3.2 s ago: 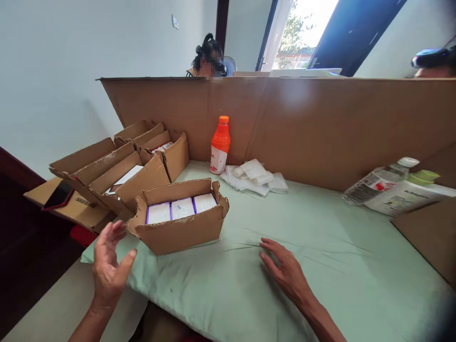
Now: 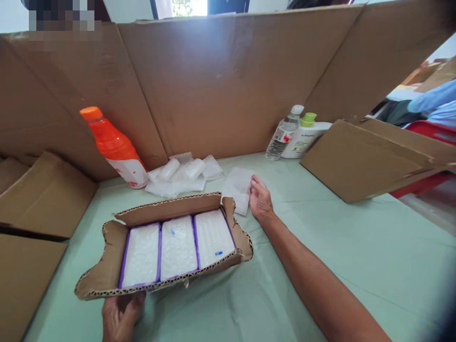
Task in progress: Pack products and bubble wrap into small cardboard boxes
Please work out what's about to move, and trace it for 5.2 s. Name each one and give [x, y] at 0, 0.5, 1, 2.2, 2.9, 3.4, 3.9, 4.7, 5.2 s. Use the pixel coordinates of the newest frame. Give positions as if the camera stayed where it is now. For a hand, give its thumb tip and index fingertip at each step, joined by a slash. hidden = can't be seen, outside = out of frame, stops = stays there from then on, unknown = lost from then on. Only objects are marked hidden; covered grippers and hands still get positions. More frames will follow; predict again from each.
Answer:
small cardboard box with purple tissue packs: [170, 249] [163, 245] [168, 242] [179, 204] [174, 210] stops
wide bubble wrap sheet: [237, 189] [236, 189] [232, 192] [232, 188] [237, 200] [253, 275] outside [221, 327] [204, 335]
left hand: [140, 284]/[135, 285] [139, 285]/[131, 281] [140, 285]/[135, 276] [156, 236]/[146, 219] [153, 245]/[148, 228] outside/[166, 313] outside outside [300, 315]/[305, 300]
right hand: [250, 181]/[249, 175] [243, 183]/[247, 173] [239, 186]/[241, 176] [228, 218]/[222, 205] [237, 202]/[241, 205] [254, 308]/[250, 306] outside [274, 264]/[267, 245] [248, 232]/[252, 221]

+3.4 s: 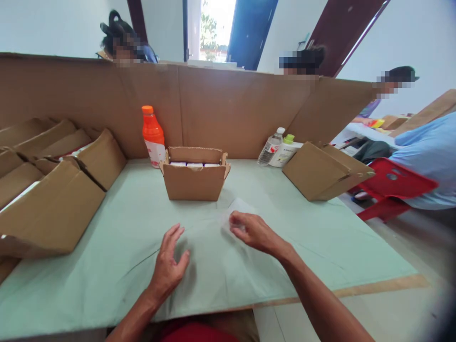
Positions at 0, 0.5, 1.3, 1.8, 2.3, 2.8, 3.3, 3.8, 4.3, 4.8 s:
wide bubble wrap sheet: [235, 217] [203, 258] [211, 251] [198, 258] stops
left hand: [182, 249]/[182, 230] [160, 265]/[158, 241] [185, 267]/[193, 259] [258, 237]/[263, 232] [277, 259]/[280, 261] [261, 255]/[276, 251] [273, 301]/[297, 284] outside/[296, 333] [173, 203]/[162, 189] [180, 196]/[175, 191]
right hand: [233, 230]/[231, 229] [194, 267]/[187, 259] [249, 217]/[247, 209] [237, 209]/[240, 202] [247, 211]/[244, 208] [241, 211]/[244, 207] [247, 212]/[245, 209] [248, 212]/[245, 209] [243, 213]/[241, 202] [218, 193]/[216, 185]

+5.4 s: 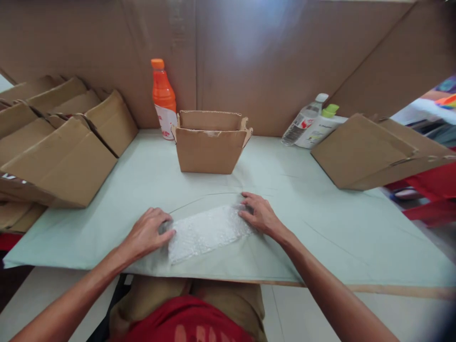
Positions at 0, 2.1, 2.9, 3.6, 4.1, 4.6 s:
small cardboard box with purple tissue packs: [210, 143] [210, 143] [209, 146] [240, 183] [401, 239] outside
wide bubble wrap sheet: [208, 231] [215, 126] [209, 129] stops
left hand: [171, 229]/[170, 225] [194, 120]/[195, 121] [187, 147]/[182, 137] [212, 188]/[204, 184] [336, 211]/[336, 191] [346, 243]/[350, 217]
right hand: [242, 213]/[240, 209] [234, 117]/[234, 123] [229, 152]/[236, 139] [270, 208]/[290, 182] [413, 279]/outside [454, 278]/outside

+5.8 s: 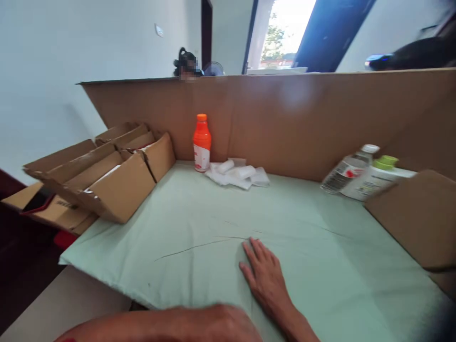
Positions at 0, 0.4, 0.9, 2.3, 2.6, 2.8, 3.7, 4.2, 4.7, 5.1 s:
small cardboard box with white product carton: [118, 187] [119, 185] [179, 223] hidden [235, 222] [227, 213] [223, 197] [222, 195] [222, 195] [222, 191]
long bubble wrap strip: hidden hidden hidden [248, 171] [251, 170] [279, 202] [262, 233] [243, 267] stops
left hand: outside [112, 177]/[110, 160] [146, 230]/[164, 216] unknown
right hand: [244, 262]/[242, 245] [222, 285]/[216, 262] [228, 282]/[225, 260] [259, 186]/[253, 172] [258, 176]/[255, 173] [277, 211]/[278, 209] [248, 212]/[249, 213] [272, 214]/[270, 211] [264, 234]/[264, 224] [241, 212]/[244, 201]

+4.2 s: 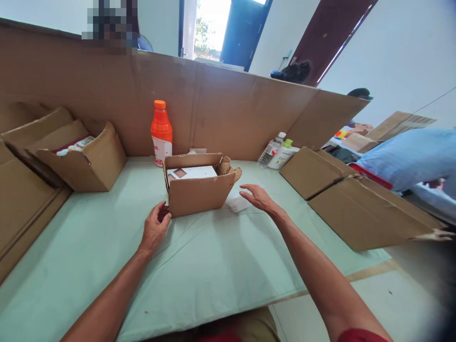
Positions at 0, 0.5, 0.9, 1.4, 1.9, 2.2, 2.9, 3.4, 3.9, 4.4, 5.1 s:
long bubble wrap strip: [237, 200] [237, 200] [237, 200] [237, 200] [243, 224] [240, 223] [241, 227] [242, 232] [242, 235] [243, 249] [243, 242]
left hand: [171, 213]/[167, 202] [170, 215]/[164, 202] [172, 216]/[165, 196] [171, 217]/[167, 201] [167, 219]/[164, 209] [170, 219]/[167, 210] [169, 220]/[168, 211] [170, 220]/[169, 212] [167, 221]/[167, 212] [239, 302]/[248, 273] [242, 278]/[246, 257]
right hand: [241, 192]/[238, 190] [243, 210]/[240, 202] [219, 197]/[219, 187] [256, 238]/[249, 231] [263, 242]/[251, 231] [258, 242]/[247, 231] [259, 243]/[254, 242] [259, 253]/[257, 255] [260, 267]/[254, 265] [259, 295]/[252, 296] [258, 281]/[251, 277]

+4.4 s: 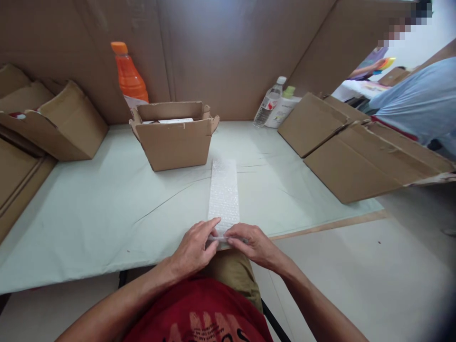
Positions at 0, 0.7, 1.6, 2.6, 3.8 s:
long bubble wrap strip: [224, 201] [227, 187] [222, 199] [208, 198] [223, 211]
left hand: [213, 241]/[223, 219] [217, 224]/[222, 206] [210, 229]/[215, 217] [199, 223]/[190, 205] [188, 187]/[192, 161]
right hand: [231, 235]/[226, 236] [234, 226]/[227, 223] [237, 230]/[232, 222] [221, 217]/[216, 209] [233, 218]/[234, 220]

